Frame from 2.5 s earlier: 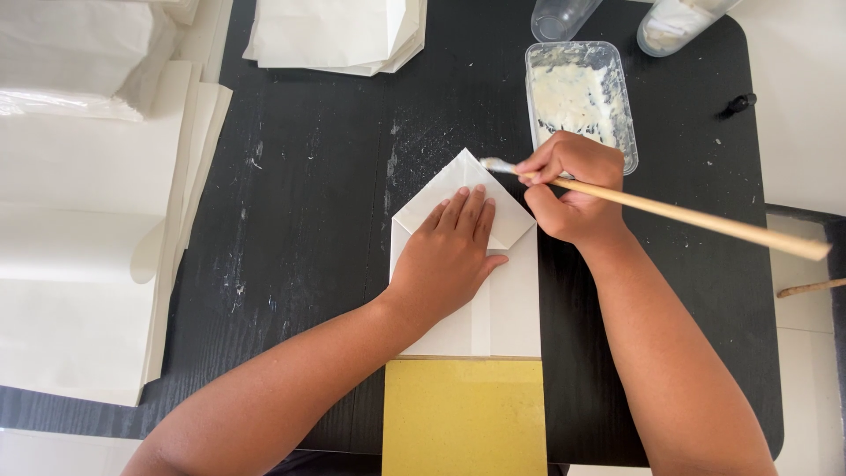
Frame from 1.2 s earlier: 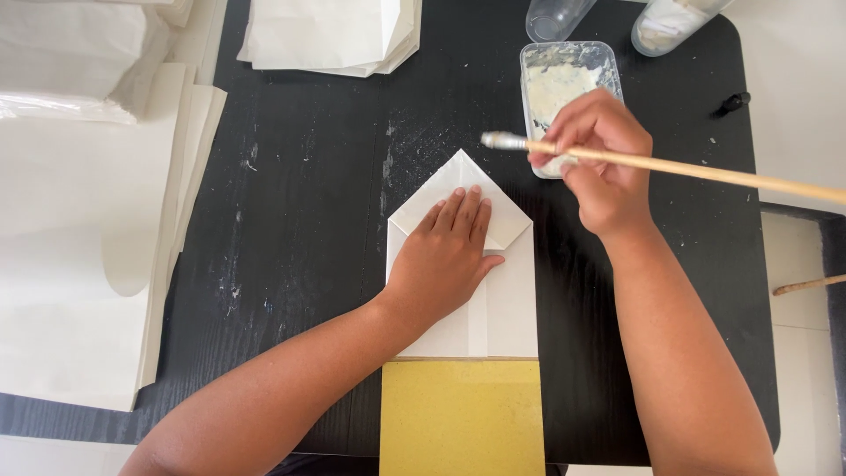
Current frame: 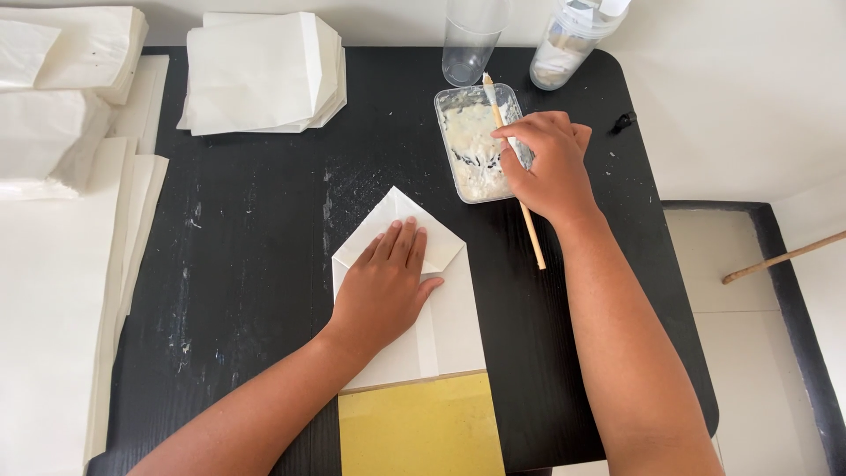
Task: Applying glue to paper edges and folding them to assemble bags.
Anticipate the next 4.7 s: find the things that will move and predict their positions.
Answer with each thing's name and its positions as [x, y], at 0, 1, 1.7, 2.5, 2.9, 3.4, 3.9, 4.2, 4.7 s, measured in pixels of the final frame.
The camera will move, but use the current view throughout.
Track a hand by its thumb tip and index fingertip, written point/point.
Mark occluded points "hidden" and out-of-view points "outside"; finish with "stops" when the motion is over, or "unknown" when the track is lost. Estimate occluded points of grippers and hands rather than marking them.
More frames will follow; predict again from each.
wooden glue brush: [514, 172] [474, 178] stops
white paper bag: [416, 304] [381, 292] [372, 253] [380, 284] [379, 293] [389, 289] [393, 282] [396, 283] [401, 272]
yellow cardboard template: [416, 403] [416, 403] [373, 365] [402, 389] [406, 392] [412, 384] [408, 380] [411, 380] [413, 372]
left hand: [445, 281]/[422, 235] [402, 243]/[360, 185] [374, 208]/[332, 160] [363, 209]/[364, 164] [355, 217]/[378, 172] [365, 229]/[383, 182] [376, 229]/[374, 165] [372, 225]/[377, 166] [368, 210]/[363, 168]
right hand: [505, 149]/[493, 139] [415, 230]/[431, 205] [384, 227]/[430, 175] [375, 241]/[395, 167] [375, 248]/[389, 173] [387, 237]/[405, 159] [387, 229]/[406, 217] [402, 210]/[427, 227] [404, 209]/[431, 218]

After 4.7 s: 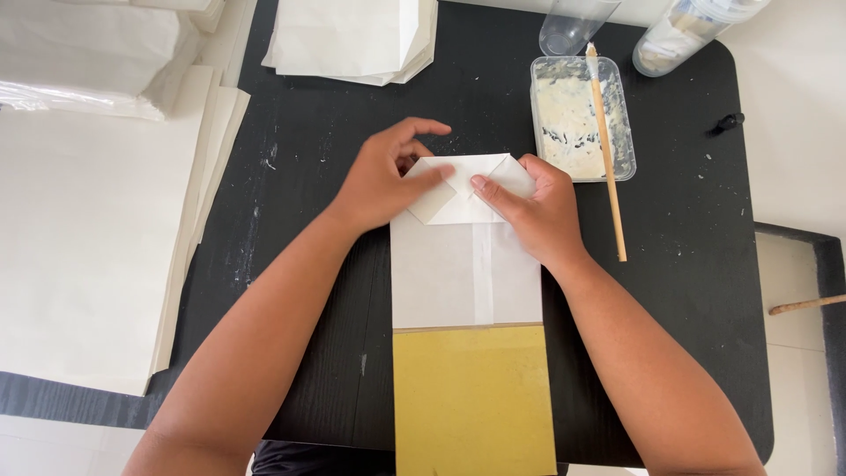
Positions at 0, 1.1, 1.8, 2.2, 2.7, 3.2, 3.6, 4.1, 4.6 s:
white paper bag: [467, 242] [460, 239] [459, 230] [459, 231] [462, 231] [463, 225] [475, 243] [496, 214] [518, 160]
yellow cardboard template: [469, 344] [462, 340] [455, 332] [456, 334] [456, 337] [456, 336] [458, 355] [459, 325] [410, 232]
left hand: [448, 172]/[450, 127] [449, 168]/[448, 157] [458, 169]/[450, 149] [464, 183]/[453, 154] [428, 134]/[441, 154] [417, 118]/[440, 136] [459, 166]/[453, 174] [482, 205]/[462, 200] [408, 114]/[381, 138]
right hand: [479, 178]/[504, 192] [475, 175]/[498, 188] [481, 166]/[499, 181] [492, 162]/[504, 182] [521, 149]/[519, 187] [477, 216]/[513, 108] [512, 153]/[529, 155] [550, 125]/[560, 117] [643, 104]/[646, 104]

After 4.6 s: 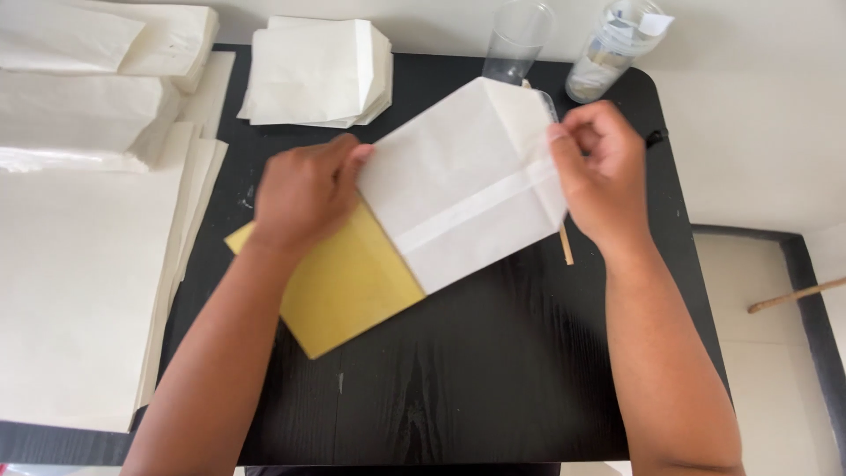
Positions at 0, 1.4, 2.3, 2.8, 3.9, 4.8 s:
white paper bag: [463, 182] [542, 128] [247, 56] [328, 55] [325, 55] [324, 66]
yellow cardboard template: [370, 251] [374, 264] [349, 264] [352, 265] [358, 257] [381, 306]
left hand: [363, 152]/[344, 175] [409, 210]/[385, 129] [276, 119]/[290, 39] [355, 100]/[377, 56] [389, 100]/[388, 60] [235, 285]/[214, 230]
right hand: [559, 128]/[562, 128] [645, 101]/[673, 72] [396, 261]/[387, 235] [396, 258]/[389, 244] [400, 259]/[391, 246] [415, 262]/[382, 257]

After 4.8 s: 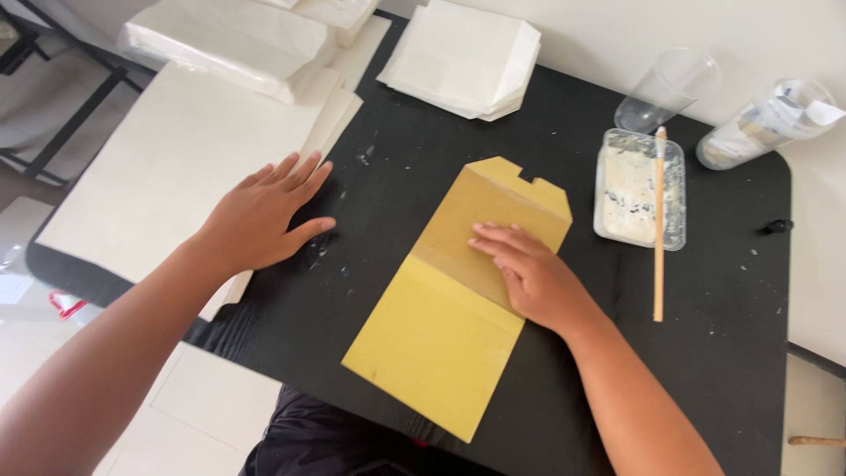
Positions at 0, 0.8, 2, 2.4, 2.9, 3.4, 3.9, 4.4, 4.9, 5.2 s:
white paper sheet: [178, 165] [181, 169] [163, 163] [169, 162] [166, 160] [170, 159] [164, 158] [126, 159] [120, 224] [69, 218]
left hand: [334, 223]/[329, 168] [162, 289]/[181, 268] [152, 268]/[154, 256] [158, 261]/[162, 247] [168, 269]/[165, 226] [171, 248]/[174, 222] [173, 248]/[185, 240] [65, 238]/[85, 245] outside outside
right hand: [498, 259]/[469, 243] [497, 257]/[480, 238] [218, 256]/[206, 251] [226, 259]/[223, 245] [233, 258]/[230, 233] [223, 250]/[223, 219] [226, 249]/[227, 219] [226, 228]/[208, 190] [267, 188]/[255, 188] [248, 148]/[275, 154]

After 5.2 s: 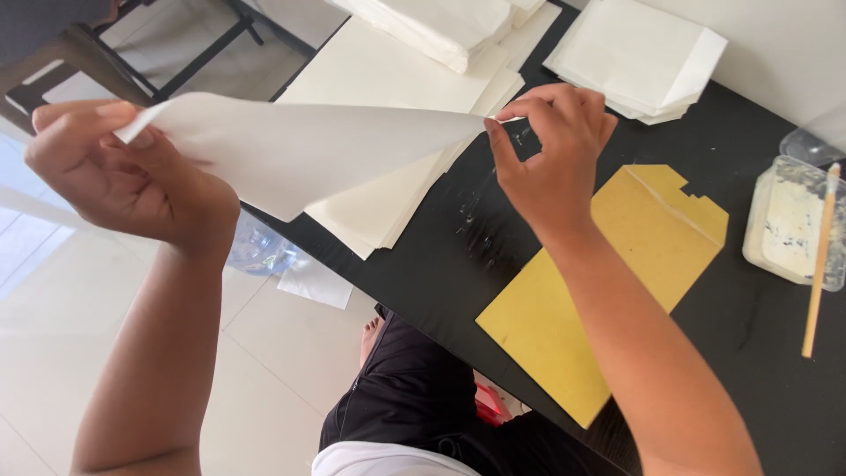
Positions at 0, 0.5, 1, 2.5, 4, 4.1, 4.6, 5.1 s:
yellow cardboard template: [595, 284] [595, 284] [595, 284] [570, 278] [575, 282] [574, 282] [577, 289] [579, 288]
white paper sheet: [307, 148] [507, 157] [792, 209] [777, 299] [580, 209] [575, 210] stops
clear plastic glue tub: [798, 225] [798, 225] [798, 225] [798, 225] [798, 225] [798, 225] [798, 227] [819, 236]
left hand: [127, 126]/[123, 128] [306, 10]/[311, 13] [635, 74]/[639, 58] [663, 124]/[667, 134] [638, 160]/[629, 163] [632, 159]/[627, 161] [631, 169]/[625, 169] [631, 170]/[626, 167]
right hand: [487, 115]/[500, 125] [716, 259]/[766, 162] outside [750, 348]/[752, 330] [663, 288]/[673, 257] [669, 282]/[682, 254] [743, 273]/[749, 255] [778, 287]/[769, 275]

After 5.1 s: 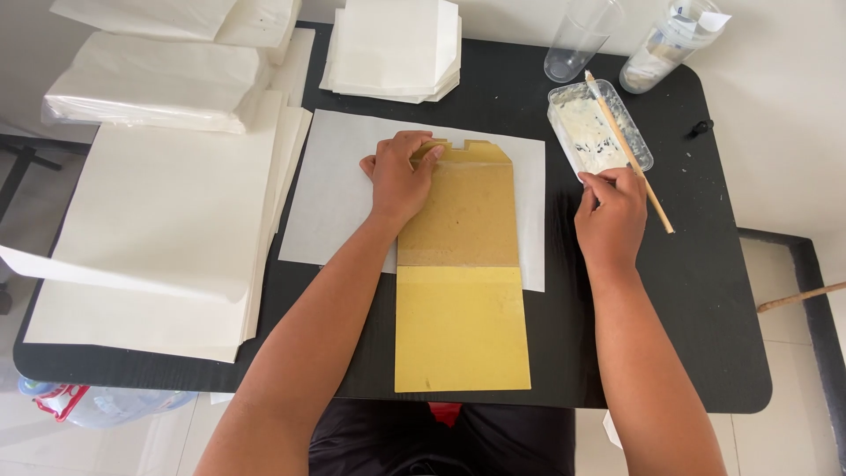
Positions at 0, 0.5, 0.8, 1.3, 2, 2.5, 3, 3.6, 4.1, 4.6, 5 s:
yellow cardboard template: [459, 262] [468, 255] [467, 250] [470, 249] [472, 254] [476, 252] [471, 241] [457, 244] [455, 251] stops
white paper sheet: [410, 198] [418, 192] [418, 190] [426, 186] [441, 182] [441, 182] [466, 171] [454, 180] stops
clear plastic glue tub: [599, 131] [604, 123] [604, 123] [604, 123] [602, 125] [612, 123] [612, 123] [612, 123] [612, 126] [629, 134] [633, 133]
left hand: [438, 146]/[436, 144] [445, 140]/[441, 140] [441, 130]/[440, 130] [443, 132]/[446, 133] [450, 137]/[452, 140] [448, 133]/[452, 137] [442, 122]/[453, 126] [431, 128]/[447, 126] [435, 144]/[450, 139] [440, 156]/[450, 147] [440, 153]/[452, 147]
right hand: [592, 185]/[582, 180] [520, 213]/[522, 178] [521, 215]/[520, 180] [532, 212]/[524, 181] [590, 186]/[595, 178] [566, 181]/[567, 165] [551, 196]/[552, 171] [546, 198]/[548, 169] [599, 180]/[610, 182] [611, 184]/[619, 187] [538, 200]/[534, 174]

